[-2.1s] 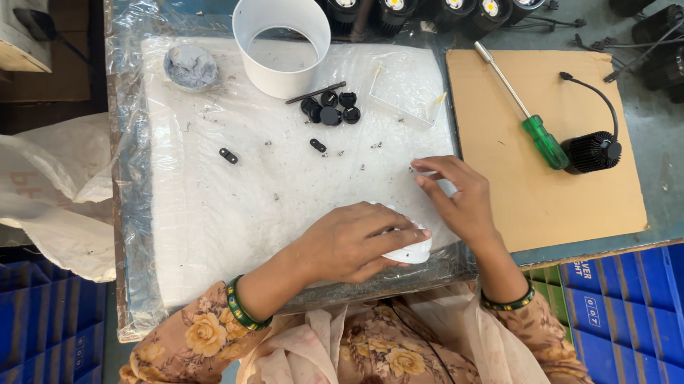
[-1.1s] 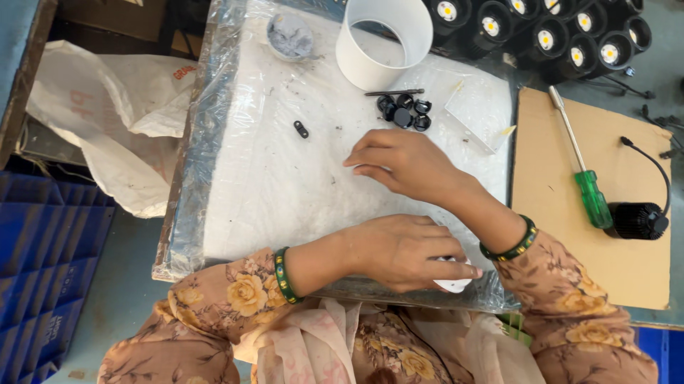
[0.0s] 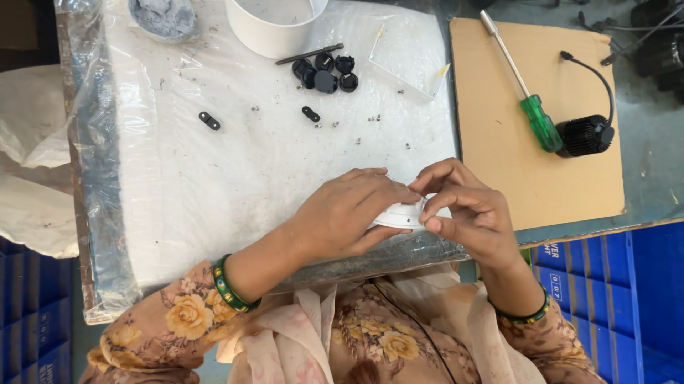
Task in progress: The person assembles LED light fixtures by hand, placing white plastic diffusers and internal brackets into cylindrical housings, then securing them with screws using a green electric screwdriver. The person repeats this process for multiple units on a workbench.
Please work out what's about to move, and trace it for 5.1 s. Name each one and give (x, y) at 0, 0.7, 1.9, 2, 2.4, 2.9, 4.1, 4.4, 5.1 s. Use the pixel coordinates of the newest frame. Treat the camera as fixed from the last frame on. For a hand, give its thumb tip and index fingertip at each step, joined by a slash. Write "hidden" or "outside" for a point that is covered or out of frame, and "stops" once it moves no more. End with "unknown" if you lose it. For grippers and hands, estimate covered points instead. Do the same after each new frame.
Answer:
round white diffuser module: (401, 215) (394, 213) (401, 188) (400, 182) (394, 178) (391, 182) (394, 189) stops
green electric screwdriver: hidden hidden hidden outside outside (680, 194) (633, 179) (628, 173) (612, 179)
small metal screw: hidden hidden hidden hidden (398, 178) (400, 183) (403, 186) (405, 189) (408, 189)
left hand: (400, 233)/(411, 198) (403, 227)/(406, 197) (396, 202)/(393, 189) (397, 197)/(394, 182) (397, 194)/(390, 177) (397, 195)/(391, 178) (403, 202)/(392, 180) (402, 204)/(394, 178) (408, 204)/(388, 176)
right hand: (430, 228)/(426, 222) (413, 219)/(417, 210) unknown

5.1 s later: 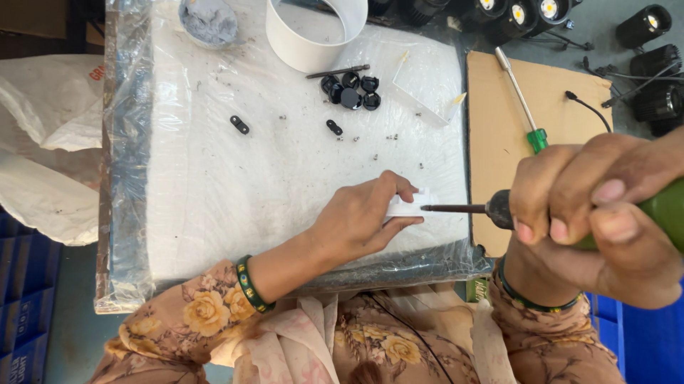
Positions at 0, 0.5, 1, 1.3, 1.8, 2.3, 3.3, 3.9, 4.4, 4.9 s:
round white diffuser module: (407, 207) (409, 197) (398, 213) (390, 213) (378, 208) (379, 214) (381, 214) (371, 203) (363, 204) (365, 205)
green electric screwdriver: (625, 213) (678, 198) outside outside outside stops
small metal screw: (421, 207) hidden hidden hidden hidden (384, 220) (384, 221) (370, 204) (362, 206) (364, 207)
left hand: (417, 221)/(400, 193) (413, 214)/(404, 182) (409, 231)/(410, 197) (398, 231)/(402, 198) (386, 224)/(392, 192) (382, 230)/(390, 195) (382, 229)/(389, 195) (373, 218)/(375, 183) (365, 218)/(368, 183) (365, 219)/(370, 186)
right hand: (601, 220)/(615, 189) (559, 183)/(584, 178) (608, 89)/(589, 64) (529, 68)/(519, 27) (530, 71)/(531, 29) (594, 21)/outside (420, 174)/(415, 165) (411, 179)/(413, 168) stops

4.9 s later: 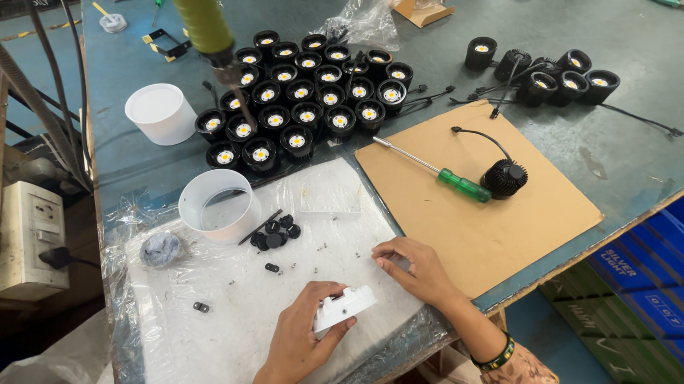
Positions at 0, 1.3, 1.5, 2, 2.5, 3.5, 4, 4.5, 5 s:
round white diffuser module: (344, 308) (354, 308) (348, 295) (346, 285) (335, 288) (399, 227) (413, 237) (426, 228) (416, 233)
white open cylindrical housing: (219, 206) (219, 206) (219, 206) (219, 206) (219, 206) (245, 223) (353, 271) (311, 246) (346, 263)
small metal screw: (344, 310) (357, 310) (349, 297) (342, 276) (334, 280) hidden hidden hidden hidden
left hand: (352, 321)/(340, 289) (361, 322)/(350, 287) (356, 307)/(341, 277) (352, 294)/(338, 264) (335, 299)/(317, 266) (258, 267)/(249, 259) (331, 317)/(339, 308) (290, 298)/(285, 276) (315, 299)/(332, 298)
right hand: (380, 263)/(377, 253) (387, 259)/(384, 249) (389, 257)/(387, 247) (390, 272)/(380, 256) (361, 295)/(353, 273) (430, 225)/(404, 214) (451, 222)/(405, 213) (459, 221)/(418, 211) (450, 223)/(408, 213)

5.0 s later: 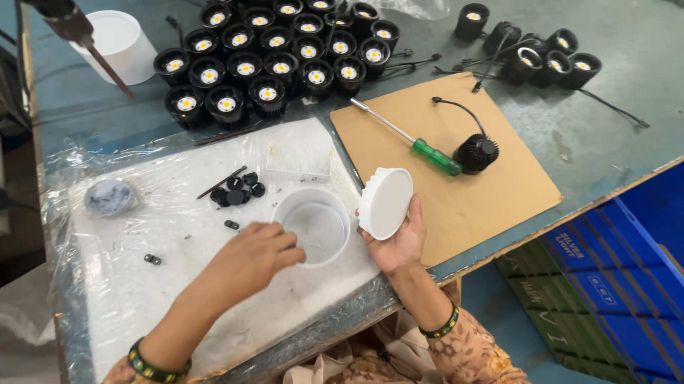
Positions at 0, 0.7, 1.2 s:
white open cylindrical housing: (311, 226) (328, 246) (337, 243)
left hand: (278, 260)/(296, 260) (328, 305)/(321, 226) (336, 295)/(313, 200)
right hand: (420, 195)/(380, 182) (431, 200)/(401, 189) (401, 265)/(386, 173)

